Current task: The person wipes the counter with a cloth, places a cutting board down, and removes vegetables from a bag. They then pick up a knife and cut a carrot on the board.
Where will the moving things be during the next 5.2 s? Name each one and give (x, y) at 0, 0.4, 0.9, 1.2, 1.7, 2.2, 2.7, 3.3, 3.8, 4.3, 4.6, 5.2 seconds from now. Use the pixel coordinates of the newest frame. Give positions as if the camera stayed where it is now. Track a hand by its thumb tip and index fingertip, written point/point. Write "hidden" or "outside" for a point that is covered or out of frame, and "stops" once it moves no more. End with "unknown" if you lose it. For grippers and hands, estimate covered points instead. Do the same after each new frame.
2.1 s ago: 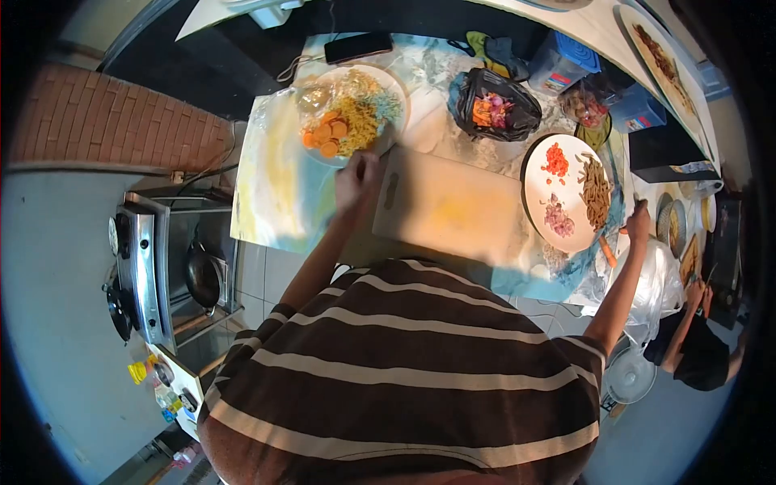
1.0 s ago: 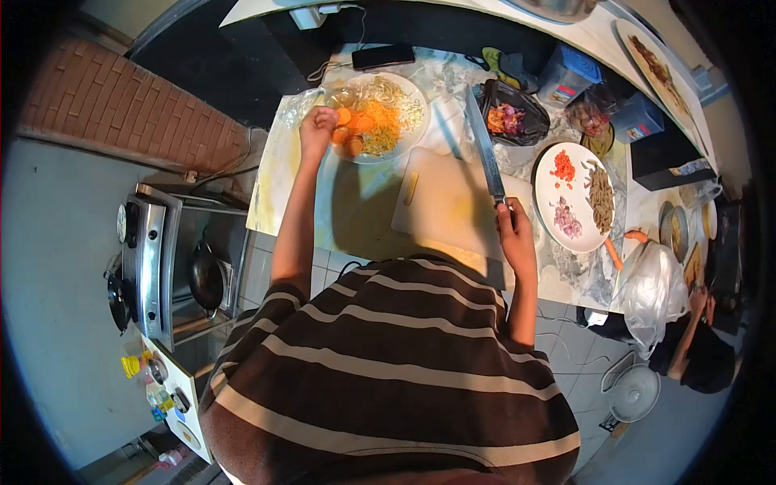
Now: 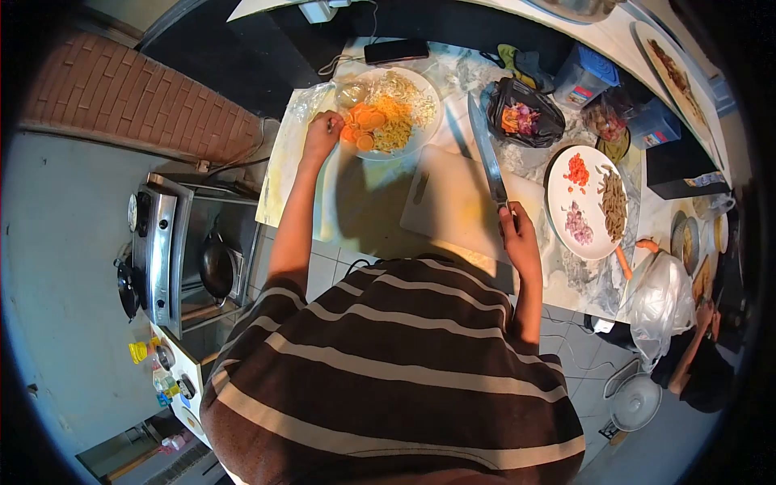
long kitchen knife: (491, 167) (497, 167) (493, 166) (486, 182) (483, 220) (469, 218) (477, 217) (475, 221) (475, 222) (468, 224) stops
carrot slice: (347, 126) (348, 115) (339, 108) (389, 138) (469, 194) stops
left hand: (345, 120)/(340, 116) (349, 118)/(345, 110) (342, 104)/(340, 99) (428, 156)/(433, 150) (468, 195)/(468, 182) (457, 211)/(466, 196) stops
right hand: (502, 206)/(499, 212) (507, 207)/(504, 213) (505, 203)/(500, 212) (502, 212)/(496, 229) (486, 246)/(485, 258) (466, 244)/(464, 256) (481, 245)/(477, 255) (479, 250)/(473, 258) (475, 253)/(472, 262) (470, 254)/(471, 263) (471, 253)/(472, 263) (469, 254)/(475, 257)

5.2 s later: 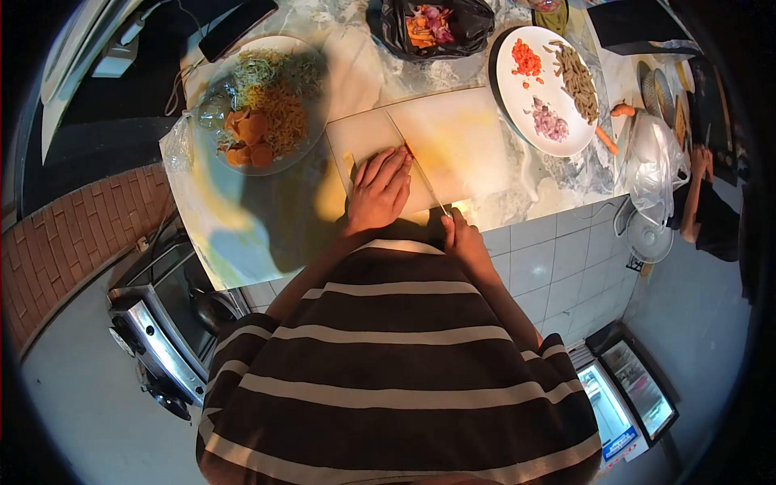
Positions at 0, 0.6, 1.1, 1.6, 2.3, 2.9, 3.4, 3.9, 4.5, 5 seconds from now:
long kitchen knife: (424, 177) (417, 165) (435, 167) (438, 169) stops
right hand: (444, 214)/(450, 209) (437, 201)/(449, 202) (458, 202)/(460, 215) (457, 208)/(454, 207) (464, 204)/(465, 214) (465, 204)/(466, 211) (461, 206)/(462, 210) stops

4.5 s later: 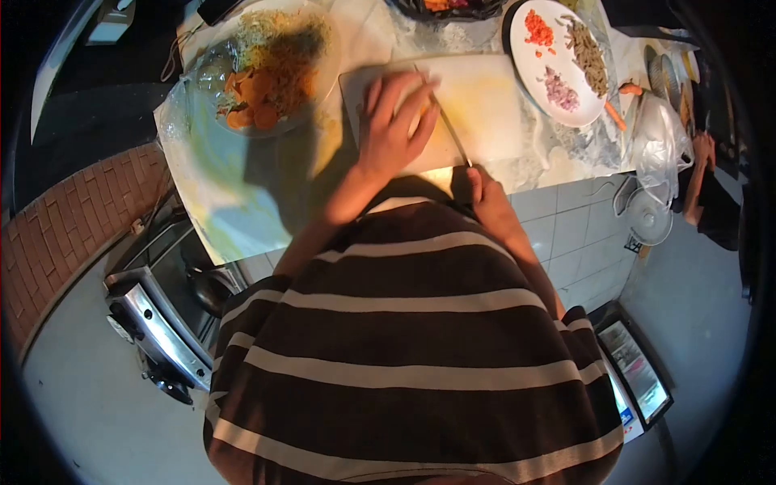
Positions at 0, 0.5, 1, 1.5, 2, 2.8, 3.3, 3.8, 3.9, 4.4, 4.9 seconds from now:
left hand: (430, 105)/(434, 80) (513, 108)/(533, 73) (429, 103)/(431, 77) (434, 145)/(438, 113) (441, 144)/(446, 109) (442, 145)/(443, 111) (440, 145)/(446, 113) (441, 144)/(446, 112) (442, 145)/(449, 113) (441, 144)/(447, 115) (440, 142)/(440, 110)
right hand: (470, 165)/(468, 170) (471, 167)/(470, 173) (474, 166)/(466, 174) (476, 165)/(464, 171) (480, 167)/(472, 169) (473, 165)/(472, 169) (480, 164)/(476, 170) (485, 172)/(477, 176) (481, 173)/(476, 175) (480, 174)/(490, 173) (483, 173)/(480, 175)

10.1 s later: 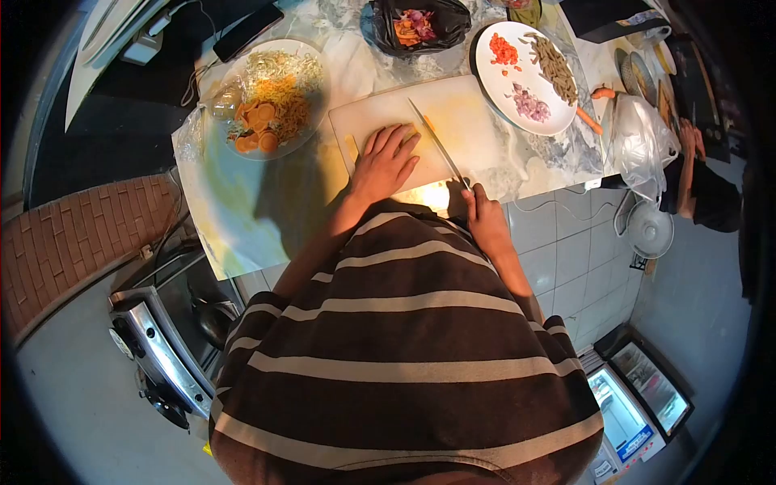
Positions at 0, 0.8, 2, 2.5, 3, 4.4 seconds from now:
left hand: (416, 156)/(420, 133) (419, 147)/(406, 116) (420, 146)/(416, 123) (424, 155)/(417, 129) (424, 157)/(420, 128) (482, 118)/(491, 84)

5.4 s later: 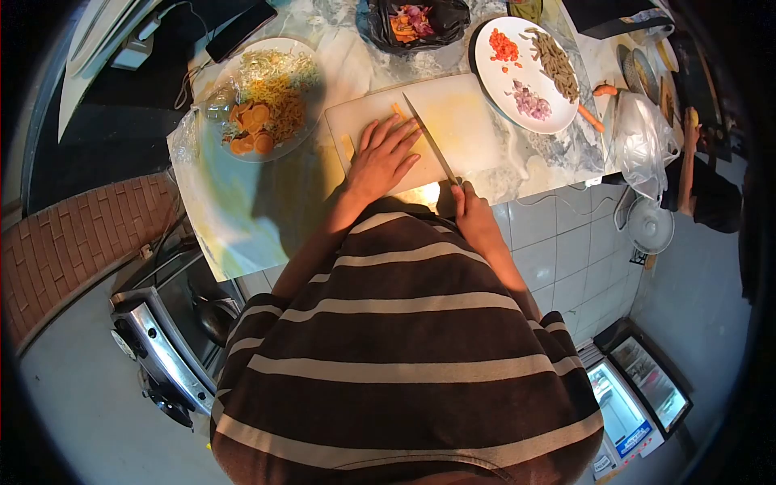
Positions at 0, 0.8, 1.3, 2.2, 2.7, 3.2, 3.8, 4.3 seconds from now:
long kitchen knife: (438, 152) (441, 151) (444, 155) (405, 154) (387, 162) (419, 156) (447, 146) (438, 170)
carrot slice: (418, 126) (416, 125) (413, 126) (404, 137) (398, 143) (398, 143) (398, 143) (407, 144)
left hand: (416, 153)/(420, 128) (415, 154)/(416, 129) (415, 154)/(414, 127) (377, 121)/(367, 113) (346, 130)/(338, 116) (291, 116)/(287, 110) (280, 115)/(265, 106) (410, 150)/(407, 135)
right hand: (455, 184)/(461, 188) (460, 186)/(464, 193) (464, 188)/(459, 198) (440, 183)/(444, 209) (428, 192)/(430, 217) (451, 195)/(448, 218) (470, 181)/(462, 189) (459, 201)/(456, 201)

